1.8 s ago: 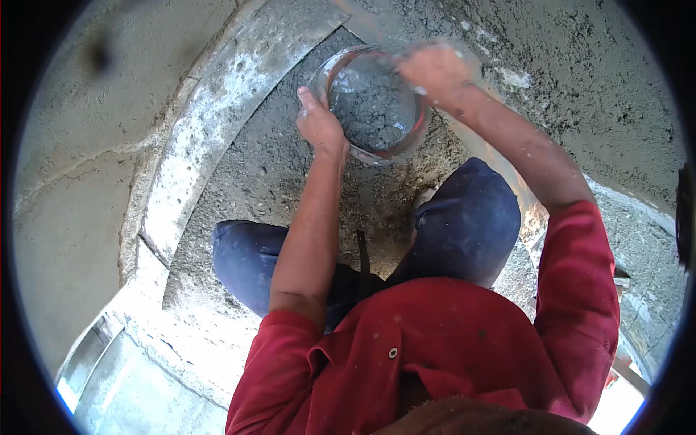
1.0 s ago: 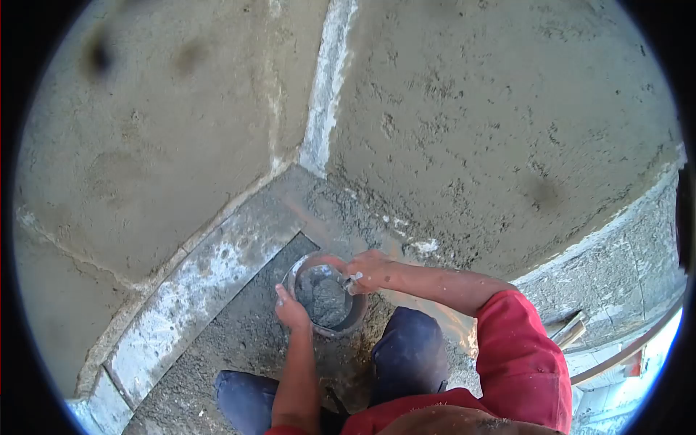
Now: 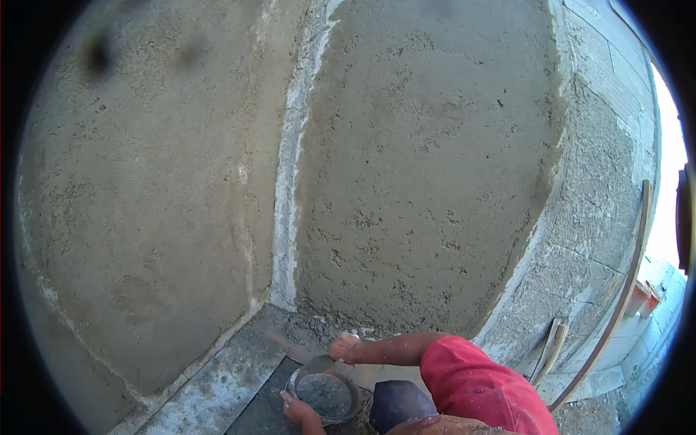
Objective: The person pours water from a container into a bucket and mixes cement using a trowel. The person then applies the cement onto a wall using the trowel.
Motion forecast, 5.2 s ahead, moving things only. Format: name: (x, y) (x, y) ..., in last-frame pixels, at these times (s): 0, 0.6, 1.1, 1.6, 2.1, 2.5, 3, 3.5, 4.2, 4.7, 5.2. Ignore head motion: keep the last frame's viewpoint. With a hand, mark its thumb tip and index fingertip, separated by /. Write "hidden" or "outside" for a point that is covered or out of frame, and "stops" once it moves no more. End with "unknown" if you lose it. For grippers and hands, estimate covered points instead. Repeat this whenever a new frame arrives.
metal trowel with dark handle: (324, 362) (332, 385) (318, 379) (345, 355) (327, 379) (345, 393) (327, 392) (317, 386) (341, 402) (335, 389) (323, 373)
right hand: (345, 359)/(342, 357) (346, 391)/(347, 386) (336, 371)/(334, 368) (366, 355)/(362, 348) (343, 376)/(336, 373) (357, 390)/(357, 385) (341, 391)/(336, 390) (337, 385)/(332, 384) (350, 398)/(357, 395) (349, 379)/(346, 377) (342, 363)/(339, 365)

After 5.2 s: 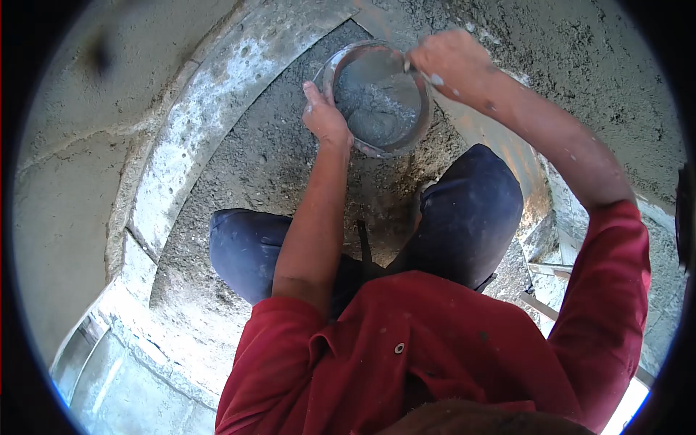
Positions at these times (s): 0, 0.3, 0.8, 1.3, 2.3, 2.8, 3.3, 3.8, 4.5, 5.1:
metal trowel with dark handle: (391, 66) (370, 95) (405, 115) (377, 101) (401, 101) (391, 88) (402, 71) (402, 111) hidden hidden
left hand: (302, 84)/(326, 84) (300, 87)/(323, 84) (303, 86)/(322, 86) (302, 85)/(322, 84) (301, 85)/(322, 85) (308, 89)/(319, 94) (363, 136)/(364, 126) (361, 156)/(358, 141) unknown
right hand: (433, 65)/(428, 65) (409, 89)/(402, 87) (418, 123)/(421, 115) (403, 106)/(402, 96) (432, 106)/(430, 98) (426, 92)/(421, 86) (451, 104)/(439, 85) (462, 141)/(444, 124) unknown

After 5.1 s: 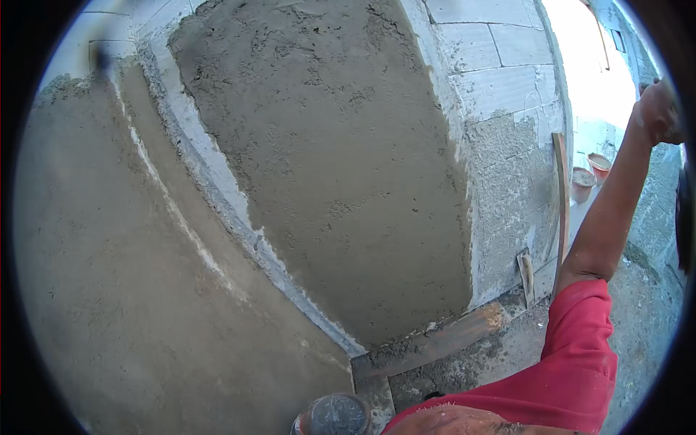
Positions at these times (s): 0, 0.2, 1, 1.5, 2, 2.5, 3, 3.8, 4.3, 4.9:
orange cement bucket with wire handle: (335, 415) (331, 410) (331, 372) (341, 375) (336, 388) (334, 395) (327, 377) (330, 371) (329, 389) (325, 378)
metal trowel with dark handle: (650, 89) (640, 72) (339, 346) (348, 368) (391, 95) outside (319, 333) (344, 360) (335, 39) (313, 282)
left hand: (353, 394)/(354, 387) (349, 388)/(352, 383) (330, 396)/(328, 390) (340, 401)/(340, 398) (334, 394)/(337, 389) (330, 393)/(332, 388) (328, 400)/(330, 395) (330, 394)/(329, 395) (320, 390)/(331, 389) unknown

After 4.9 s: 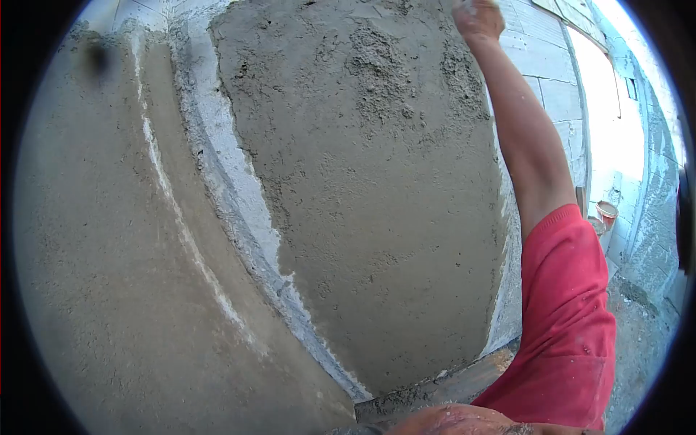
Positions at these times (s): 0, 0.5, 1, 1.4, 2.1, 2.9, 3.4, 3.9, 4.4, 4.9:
orange cement bucket with wire handle: (357, 434) (356, 425) (358, 428) outside outside (358, 429) outside outside outside outside
metal trowel with dark handle: (413, 351) (356, 389) (375, 433) (390, 373) (655, 201) (379, 421) outside (638, 152) hidden (378, 388)

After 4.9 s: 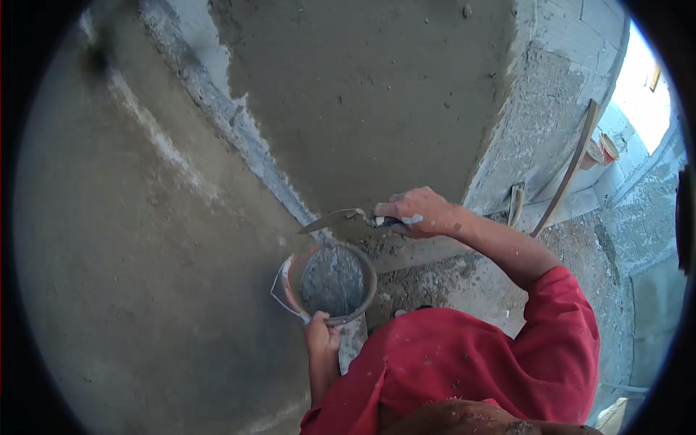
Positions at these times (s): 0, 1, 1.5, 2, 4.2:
orange cement bucket with wire handle: (329, 282) (336, 308) (335, 315) hidden (349, 277)
metal trowel with dark handle: (348, 216) (380, 229) hidden hidden outside
left hand: (325, 314)/(322, 304) (328, 328)/(325, 309) (339, 323)/(339, 314) unknown
right hand: (393, 227)/(384, 211) (410, 275)/(392, 259) unknown

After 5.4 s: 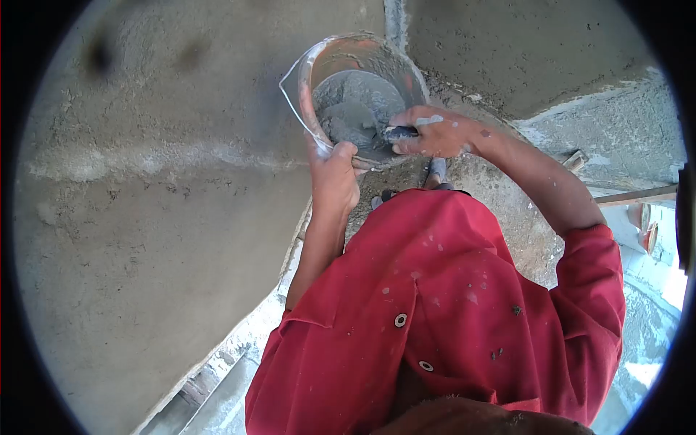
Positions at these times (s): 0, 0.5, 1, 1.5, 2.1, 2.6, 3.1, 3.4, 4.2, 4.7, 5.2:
orange cement bucket with wire handle: (362, 101) (363, 128) (371, 108) (376, 61) (345, 56) (340, 60) (356, 71) (365, 75) (354, 56) (352, 81) (356, 72)
metal trowel with dark handle: (372, 129) (417, 54) hidden hidden (366, 38) (355, 60) hidden hidden (366, 78) outside hidden
left hand: (355, 155)/(309, 96) (340, 161)/(339, 152) (348, 131)/(358, 129) (355, 88)/(358, 88) (316, 89)/(311, 61) (312, 98)/(302, 71) (331, 93)/(332, 79) (339, 95)/(333, 78) (333, 90)/(306, 41) (327, 102)/(326, 96) (334, 94)/(329, 83)
right hand: (398, 147)/(390, 126) (457, 114)/(427, 88) unknown

